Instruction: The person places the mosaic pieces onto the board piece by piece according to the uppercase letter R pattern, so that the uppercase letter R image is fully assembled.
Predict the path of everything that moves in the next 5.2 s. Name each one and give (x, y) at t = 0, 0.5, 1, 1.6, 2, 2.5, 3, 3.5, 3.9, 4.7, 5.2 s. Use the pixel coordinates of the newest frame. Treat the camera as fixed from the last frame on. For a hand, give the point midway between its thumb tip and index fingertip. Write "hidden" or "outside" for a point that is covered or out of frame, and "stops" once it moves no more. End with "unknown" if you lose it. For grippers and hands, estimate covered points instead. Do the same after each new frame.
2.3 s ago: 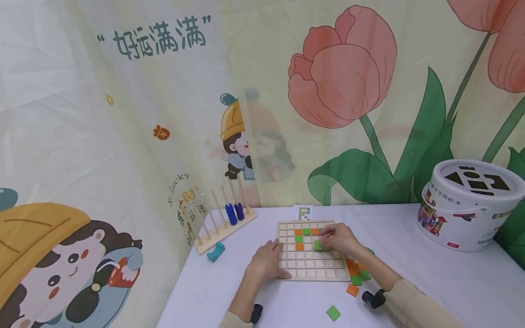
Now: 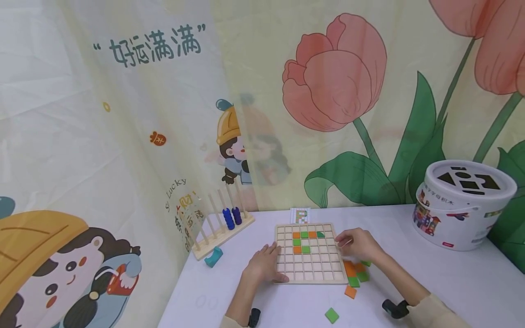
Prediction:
orange square tile: (348, 265) (348, 265) (348, 264) (342, 255) (329, 245) (318, 246) (315, 249) stops
right hand: (339, 248) (344, 261) (346, 262) (340, 249) (330, 241) (318, 241) (314, 244) (317, 240) (335, 236) (362, 253) (361, 254)

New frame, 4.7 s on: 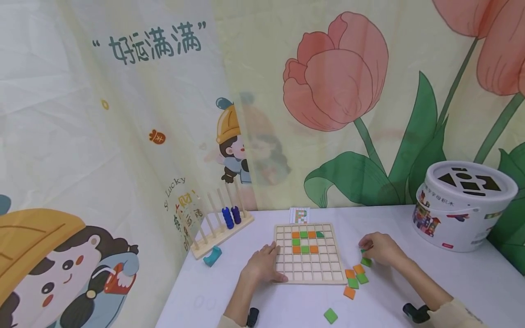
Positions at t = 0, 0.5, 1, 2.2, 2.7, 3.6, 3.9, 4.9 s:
dark green quarter-circle tile: (363, 251) (363, 253) (359, 249) (330, 250) (322, 249) stops
right hand: (362, 253) (360, 254) (357, 249) (329, 244) (323, 243) (322, 244) (324, 244) (352, 262)

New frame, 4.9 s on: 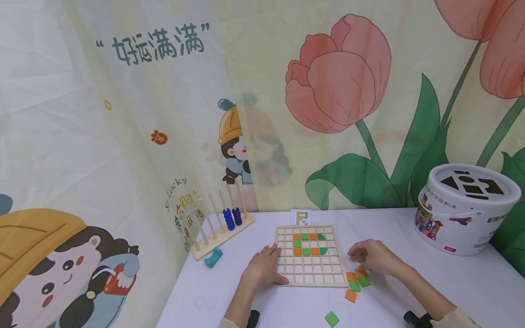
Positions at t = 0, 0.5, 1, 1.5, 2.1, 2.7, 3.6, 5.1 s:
light green square tile: (367, 265) (367, 265) (369, 265) (356, 255) (338, 242) (325, 243) stops
right hand: (353, 265) (360, 265) (366, 262) (357, 252) (339, 239) (326, 238) (324, 238) (361, 272)

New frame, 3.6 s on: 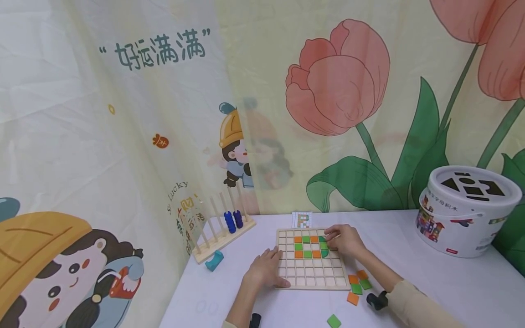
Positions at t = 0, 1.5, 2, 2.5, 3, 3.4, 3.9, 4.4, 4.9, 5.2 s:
light green square tile: (366, 284) (366, 284) (366, 284) (364, 282) (360, 278) (351, 265) (335, 260) (322, 259) (310, 260) (306, 261)
right hand: (326, 240) (363, 274) (362, 285) (361, 284) (360, 276) (351, 261) (336, 255) (321, 255) (310, 255) (305, 256)

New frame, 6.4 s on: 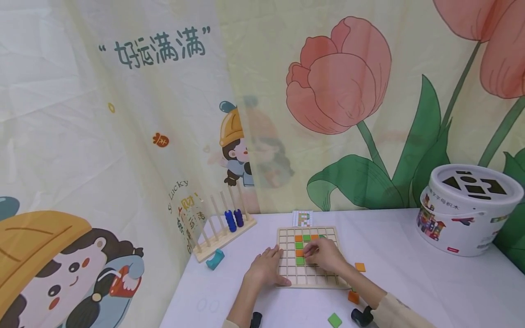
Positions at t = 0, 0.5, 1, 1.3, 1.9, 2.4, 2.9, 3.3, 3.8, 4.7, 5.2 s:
orange square tile: (360, 267) (360, 267) (360, 267) (360, 267) (361, 267) (356, 268) (351, 264) (349, 266) (347, 263) (321, 258) (312, 259)
right hand: (303, 258) (319, 250) (339, 251) (350, 255) (362, 269) (356, 266) (349, 265) (347, 265) (345, 262) (320, 251) (311, 253)

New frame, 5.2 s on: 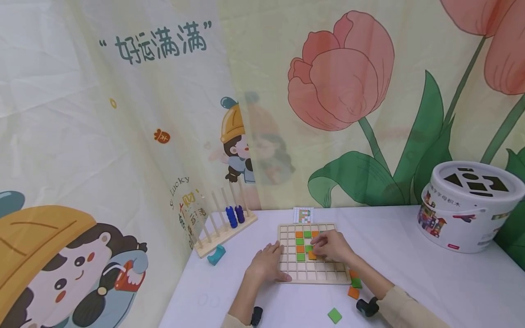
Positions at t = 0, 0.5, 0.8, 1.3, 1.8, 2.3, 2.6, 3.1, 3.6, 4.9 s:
orange square tile: (354, 274) (354, 274) (354, 274) (354, 274) (354, 274) (354, 274) (354, 274) (355, 273) (352, 267) (312, 261)
right hand: (312, 249) (309, 252) (310, 252) (318, 247) (332, 249) (343, 263) (350, 273) (354, 274) (351, 260) (311, 254)

